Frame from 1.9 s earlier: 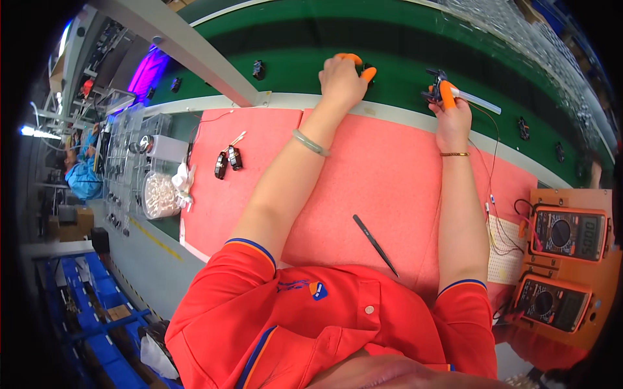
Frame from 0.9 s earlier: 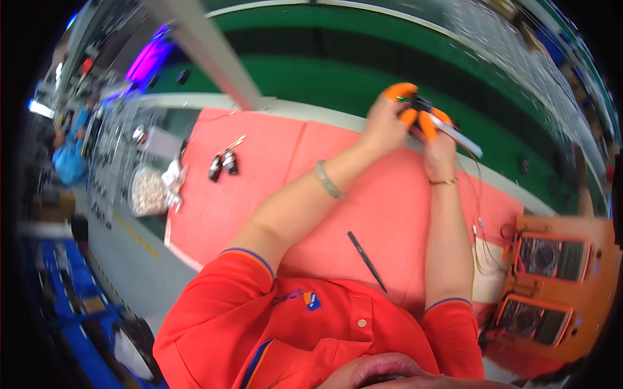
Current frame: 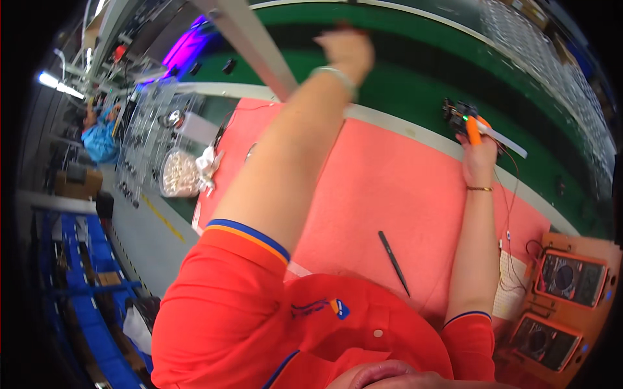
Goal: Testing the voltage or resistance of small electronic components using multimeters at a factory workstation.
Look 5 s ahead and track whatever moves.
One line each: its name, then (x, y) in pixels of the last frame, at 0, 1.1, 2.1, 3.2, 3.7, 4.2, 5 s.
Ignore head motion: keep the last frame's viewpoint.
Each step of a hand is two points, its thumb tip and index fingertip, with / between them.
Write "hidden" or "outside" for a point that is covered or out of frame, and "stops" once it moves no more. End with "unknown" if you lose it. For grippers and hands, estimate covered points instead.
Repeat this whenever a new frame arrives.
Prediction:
black test fixture with white tube and wires: (469, 123) (453, 113) (458, 115) (483, 118) (462, 112) stops
small black electronic module: (461, 117) (465, 115) (443, 114) (449, 94) (498, 142) stops
small black electronic module: (229, 66) (391, 77) (477, 118) (488, 118) (499, 132) (487, 128) (478, 126)
left hand: (356, 44)/(350, 38) (354, 70)/(352, 63) (442, 108)/(443, 105) (442, 98)/(450, 86) (413, 88)/(409, 77) (437, 103)/(437, 97) (441, 104)/(440, 98)
right hand: (471, 123)/(471, 113) (453, 116)/(453, 114) (469, 117)/(464, 110) (491, 121)/(490, 111) (466, 114)/(471, 105) (453, 120)/(461, 107) (445, 124)/(457, 107)

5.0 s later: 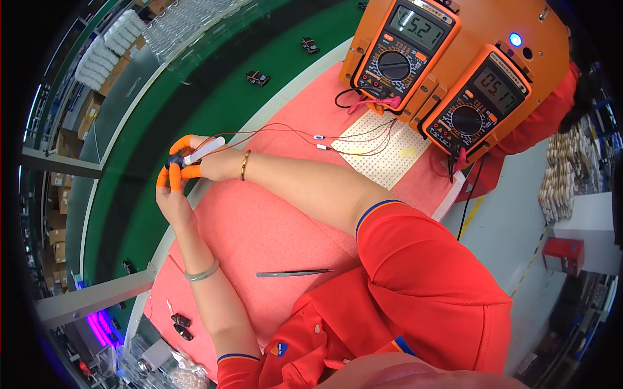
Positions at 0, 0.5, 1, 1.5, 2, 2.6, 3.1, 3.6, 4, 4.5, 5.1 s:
black test fixture with white tube and wires: (182, 159) (179, 156) (199, 130) (202, 128) (192, 144) (192, 154) (191, 151) (193, 138) (184, 154) (178, 163) (180, 168)
small black electronic module: (175, 162) (163, 170) (141, 189) (155, 190) (196, 132) stops
small black electronic module: (128, 266) (128, 266) (128, 266) (128, 266) (130, 239) (150, 191) (161, 193) (167, 181) (163, 183) (166, 173) (170, 176)
left hand: (174, 169)/(173, 163) (176, 166)/(175, 158) (154, 175)/(162, 159) (170, 169)/(163, 175) (142, 230)/(131, 221) (185, 169)/(163, 159) (188, 158)/(174, 151) (195, 158)/(181, 153) (181, 165)/(173, 157) (174, 168)/(172, 163) (175, 169)/(174, 165)
right hand: (183, 179)/(176, 156) (184, 161)/(182, 148) (198, 130)/(196, 122) (199, 128)/(197, 122) (192, 142)/(188, 136) (190, 152)/(185, 145) (190, 149)/(185, 142) (196, 132)/(187, 139) (189, 143)/(180, 149) (184, 170)/(180, 157) (183, 174)/(182, 162)

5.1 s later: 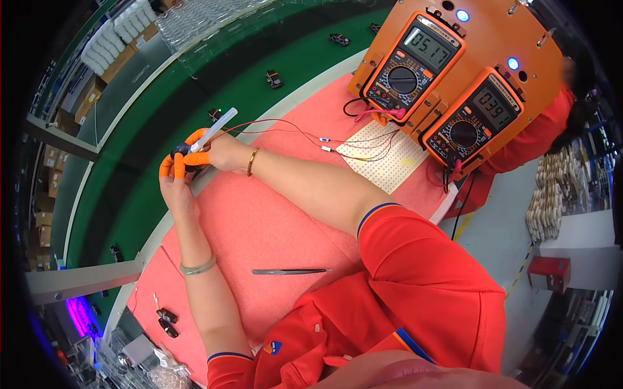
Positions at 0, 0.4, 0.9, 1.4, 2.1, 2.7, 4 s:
black test fixture with white tube and wires: (184, 156) (187, 154) (202, 133) (202, 134) (206, 133) (202, 130) (181, 154)
small black electronic module: (178, 159) (178, 161) (174, 158) (168, 172) (248, 103) stops
small black electronic module: (168, 328) (168, 328) (168, 328) (168, 328) (168, 328) (168, 328) (167, 186)
small black electronic module: (117, 254) (117, 254) (117, 254) (117, 254) (122, 234) (138, 211) (138, 211)
left hand: (178, 157)/(177, 153) (172, 160)/(168, 157) (166, 158)/(174, 144) (158, 166)/(167, 159) (139, 213)/(132, 218) (153, 293)/(139, 283) (172, 189)/(163, 182)
right hand: (187, 162)/(186, 151) (184, 157)/(184, 149) (206, 131)/(201, 127) (209, 132)/(203, 128) (209, 131)/(204, 127) (206, 121)/(199, 126) (186, 164)/(178, 146)

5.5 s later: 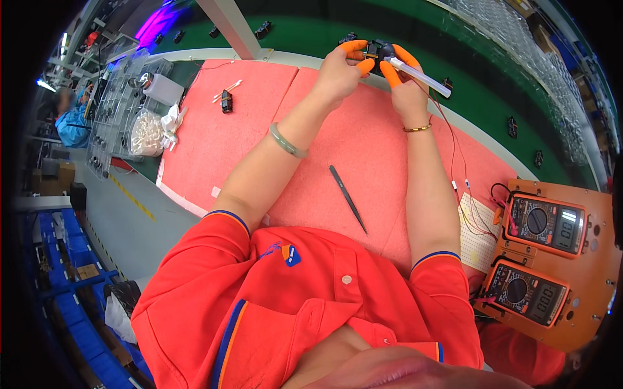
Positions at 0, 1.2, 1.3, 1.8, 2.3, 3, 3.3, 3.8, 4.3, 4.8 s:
black test fixture with white tube and wires: (386, 56) (410, 64) (413, 64) (418, 70) (433, 67) (436, 75) (434, 70) (432, 68) stops
small black electronic module: (372, 52) hidden hidden (193, 108) stops
small black electronic module: (348, 40) (348, 40) (348, 40) (392, 46) (413, 64) (425, 67) (440, 63) (446, 66) (446, 66) (441, 66)
small black electronic module: (263, 30) (263, 30) (263, 30) (263, 30) (263, 30) (347, 30) (388, 37) (409, 54) (415, 58) (416, 59)
left hand: (370, 64)/(363, 47) (206, 84)/(203, 74) (233, 66)/(233, 54) (386, 49)/(382, 41) (416, 62)/(415, 55) (319, 37)/(323, 32) (385, 49)/(383, 31) (399, 55)/(401, 46) (402, 61)/(405, 50) (401, 60)/(405, 54)
right hand: (383, 67)/(393, 50) (411, 67)/(414, 59) (414, 64)/(417, 57) (420, 70)/(423, 63) (430, 73)/(430, 65) (435, 75)/(438, 65) (429, 72)/(438, 65) stops

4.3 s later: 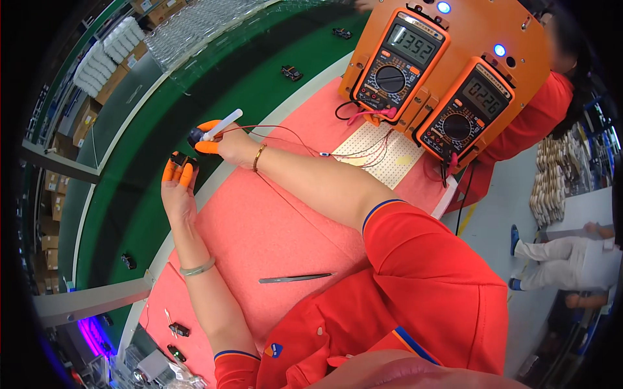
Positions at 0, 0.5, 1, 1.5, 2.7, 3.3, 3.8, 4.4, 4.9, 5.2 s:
black test fixture with white tube and wires: (199, 138) (200, 139) (201, 142) (200, 148) (208, 136) (201, 143) (198, 138) (192, 150) (204, 139) (197, 149)
small black electronic module: (194, 138) (195, 139) (186, 158) hidden (169, 184) (242, 106) stops
small black electronic module: (183, 161) (183, 161) (183, 154) (188, 151) (203, 140) (196, 143) (193, 139) (191, 159) (198, 156) (191, 155)
small black electronic module: (128, 261) (128, 261) (128, 261) (128, 261) (128, 261) (146, 197) (172, 165) (182, 160) (161, 178) (165, 175)
left hand: (187, 166)/(179, 155) (185, 167)/(182, 158) (187, 160)/(187, 153) (189, 163)/(187, 156) (189, 169)/(179, 164) (155, 196)/(145, 192) (173, 172)/(169, 163) (184, 167)/(188, 158) stops
right hand: (199, 150)/(197, 134) (200, 147)/(200, 134) (202, 140)/(200, 134) (203, 144)/(198, 139) (208, 136)/(203, 125) (201, 146)/(199, 132) (198, 149)/(198, 130) (196, 148)/(192, 141) (205, 135)/(201, 131) (198, 149)/(193, 139)

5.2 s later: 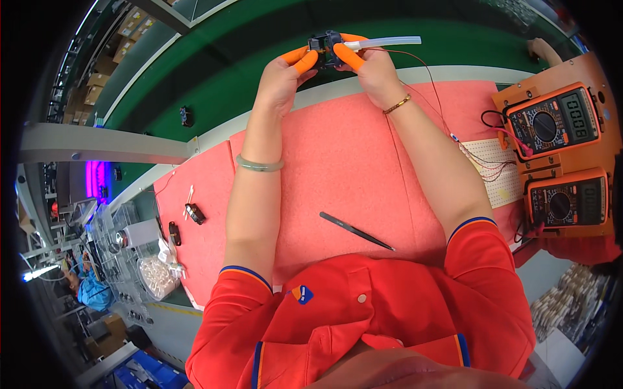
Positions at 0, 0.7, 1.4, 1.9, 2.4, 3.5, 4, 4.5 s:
black test fixture with white tube and wires: (334, 50) (347, 46) (348, 48) (340, 47) (340, 45) (337, 51) (347, 46) (345, 50)
small black electronic module: (315, 53) (300, 40) (294, 62) (294, 62) (294, 62) hidden hidden hidden
small black electronic module: (318, 47) (321, 48) (306, 57) (372, 37) (391, 40) hidden (285, 44) (275, 50)
small black electronic module: (185, 116) (185, 116) (185, 116) (278, 50) (343, 45) (327, 50) (324, 49) (314, 57)
left hand: (310, 55)/(312, 49) (287, 46)/(287, 31) (270, 68)/(257, 59) (260, 65)/(251, 49) (291, 57)/(289, 46) (318, 59)/(317, 52) (285, 49)/(284, 40) (275, 49)/(281, 40)
right hand: (338, 50)/(334, 39) (349, 47)/(349, 35) (348, 49)/(347, 37) (337, 51)/(343, 38) (336, 49)/(344, 37) (339, 48)/(339, 39) (348, 43)/(349, 30) (345, 48)/(346, 36)

